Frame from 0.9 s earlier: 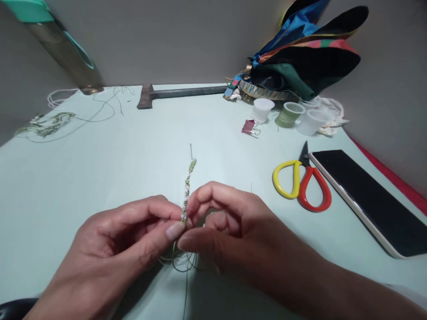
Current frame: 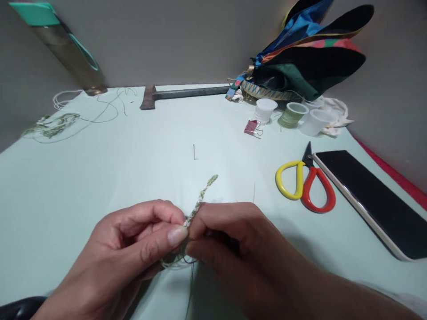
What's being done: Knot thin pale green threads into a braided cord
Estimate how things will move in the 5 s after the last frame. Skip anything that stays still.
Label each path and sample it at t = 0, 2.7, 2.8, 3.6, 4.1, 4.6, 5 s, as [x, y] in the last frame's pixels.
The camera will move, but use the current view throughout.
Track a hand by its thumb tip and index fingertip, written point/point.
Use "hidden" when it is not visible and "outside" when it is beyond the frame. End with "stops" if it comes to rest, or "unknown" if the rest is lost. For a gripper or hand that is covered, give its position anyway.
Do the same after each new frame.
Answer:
green and white braided cord with loose threads: [193, 214] [198, 224] [195, 224] [193, 224] [198, 219] [201, 223] [202, 225]
right hand: [193, 247]/[202, 255] [189, 221]/[204, 229] [189, 224]/[204, 233] [193, 218]/[201, 225] [187, 236]/[211, 229] [194, 213]/[209, 214] [197, 219]/[216, 215]

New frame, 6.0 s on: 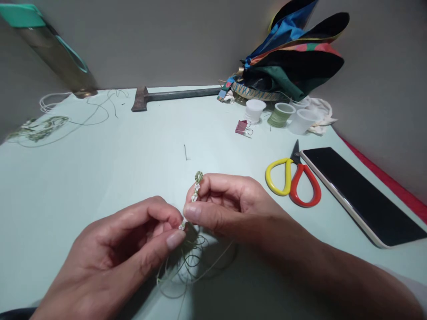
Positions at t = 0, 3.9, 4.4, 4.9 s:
right hand: [167, 226]/[195, 219] [185, 233]/[192, 231] [165, 241]/[192, 232] [156, 237]/[195, 227]

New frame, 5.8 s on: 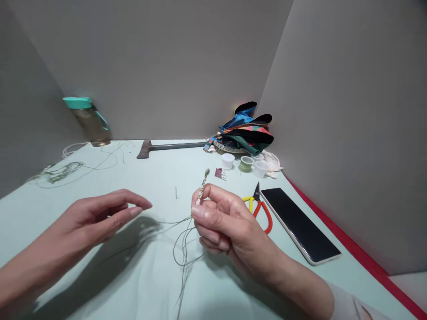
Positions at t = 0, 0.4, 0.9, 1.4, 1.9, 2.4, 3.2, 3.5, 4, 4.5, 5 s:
green and white braided cord with loose threads: [199, 198] [193, 205] [188, 208] [192, 208] [193, 209] [193, 206] [185, 212] [177, 204] [173, 201] [170, 201] [178, 207]
left hand: [148, 209]/[151, 210] [184, 221]/[186, 230] [182, 215]/[177, 225] [182, 217]/[184, 223] [184, 216]/[191, 223] [185, 223]/[189, 222] [185, 223]/[179, 230] [181, 214]/[175, 217] [179, 210]/[175, 214] [178, 208]/[173, 216] [180, 214]/[177, 224]
right hand: [187, 217]/[202, 213] [176, 222]/[195, 221] [176, 225]/[193, 222] [183, 218]/[194, 220] [181, 222]/[197, 217] [181, 221]/[197, 217] [188, 225]/[187, 216] [184, 223]/[187, 230] [188, 224]/[191, 230] [187, 218]/[189, 227] [178, 229]/[184, 230]

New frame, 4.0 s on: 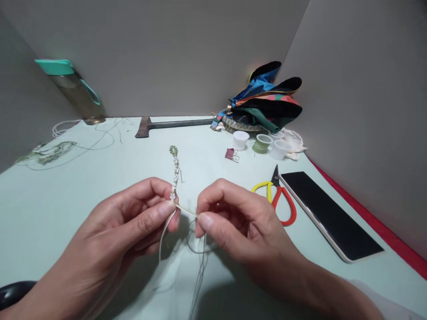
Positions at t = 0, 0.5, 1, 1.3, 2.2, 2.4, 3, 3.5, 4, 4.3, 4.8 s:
green and white braided cord with loose threads: [174, 188] [171, 189] [182, 195] [184, 199] [180, 198] [181, 197] [201, 203] [200, 205] [204, 208] [206, 207] [209, 208]
left hand: [183, 202]/[177, 205] [182, 199]/[176, 209] [185, 206]/[181, 217] [184, 210]/[183, 220] [189, 204]/[183, 216] [190, 208]/[178, 223] [198, 212]/[193, 227] [196, 210]/[187, 229] [194, 212]/[192, 228] [193, 212]/[188, 239] [188, 215]/[183, 244]
right hand: [195, 219]/[201, 228] [195, 212]/[198, 223] [182, 225]/[190, 226] [188, 217]/[191, 231] [195, 229]/[204, 244] [194, 222]/[200, 237] [186, 212]/[204, 211] [185, 224]/[193, 213] [196, 219]/[195, 219] [201, 225]/[197, 222] [201, 229]/[200, 222]

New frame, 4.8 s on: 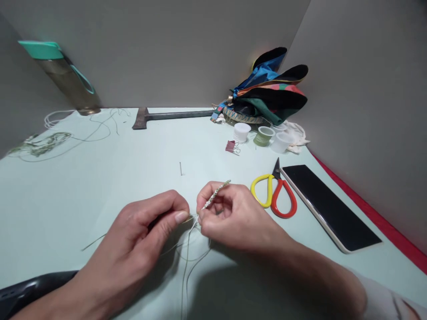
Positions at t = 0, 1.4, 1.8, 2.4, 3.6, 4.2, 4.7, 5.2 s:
green and white braided cord with loose threads: [209, 201] [212, 189] [211, 190] [212, 184] [201, 208] [201, 210] [201, 210] [196, 203]
left hand: [188, 207]/[183, 236] [187, 205]/[190, 221] [188, 202]/[177, 231] [168, 186]/[179, 189] [208, 216]/[197, 231] [210, 224]/[196, 239] [197, 230]/[191, 242] [194, 223]/[188, 236]
right hand: [202, 222]/[200, 214] [200, 207]/[207, 212] [204, 211]/[206, 208] [192, 194]/[201, 208] [191, 210]/[212, 213] [191, 200]/[207, 207] [195, 204]/[210, 204] [193, 218]/[205, 209]

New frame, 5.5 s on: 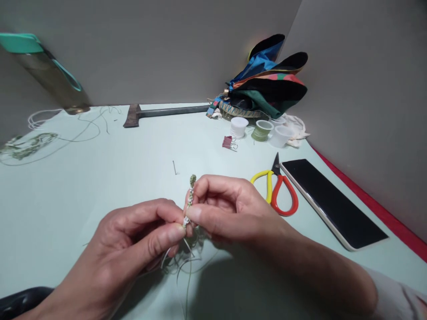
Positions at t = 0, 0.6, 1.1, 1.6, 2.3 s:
left hand: [190, 226]/[185, 243] [191, 228]/[182, 248] [195, 220]/[192, 235] [198, 222]/[189, 238] [201, 220]/[186, 235]
right hand: [183, 231]/[201, 215] [181, 212]/[202, 215] [186, 212]/[200, 214] [183, 216]/[202, 211] [179, 219]/[200, 214]

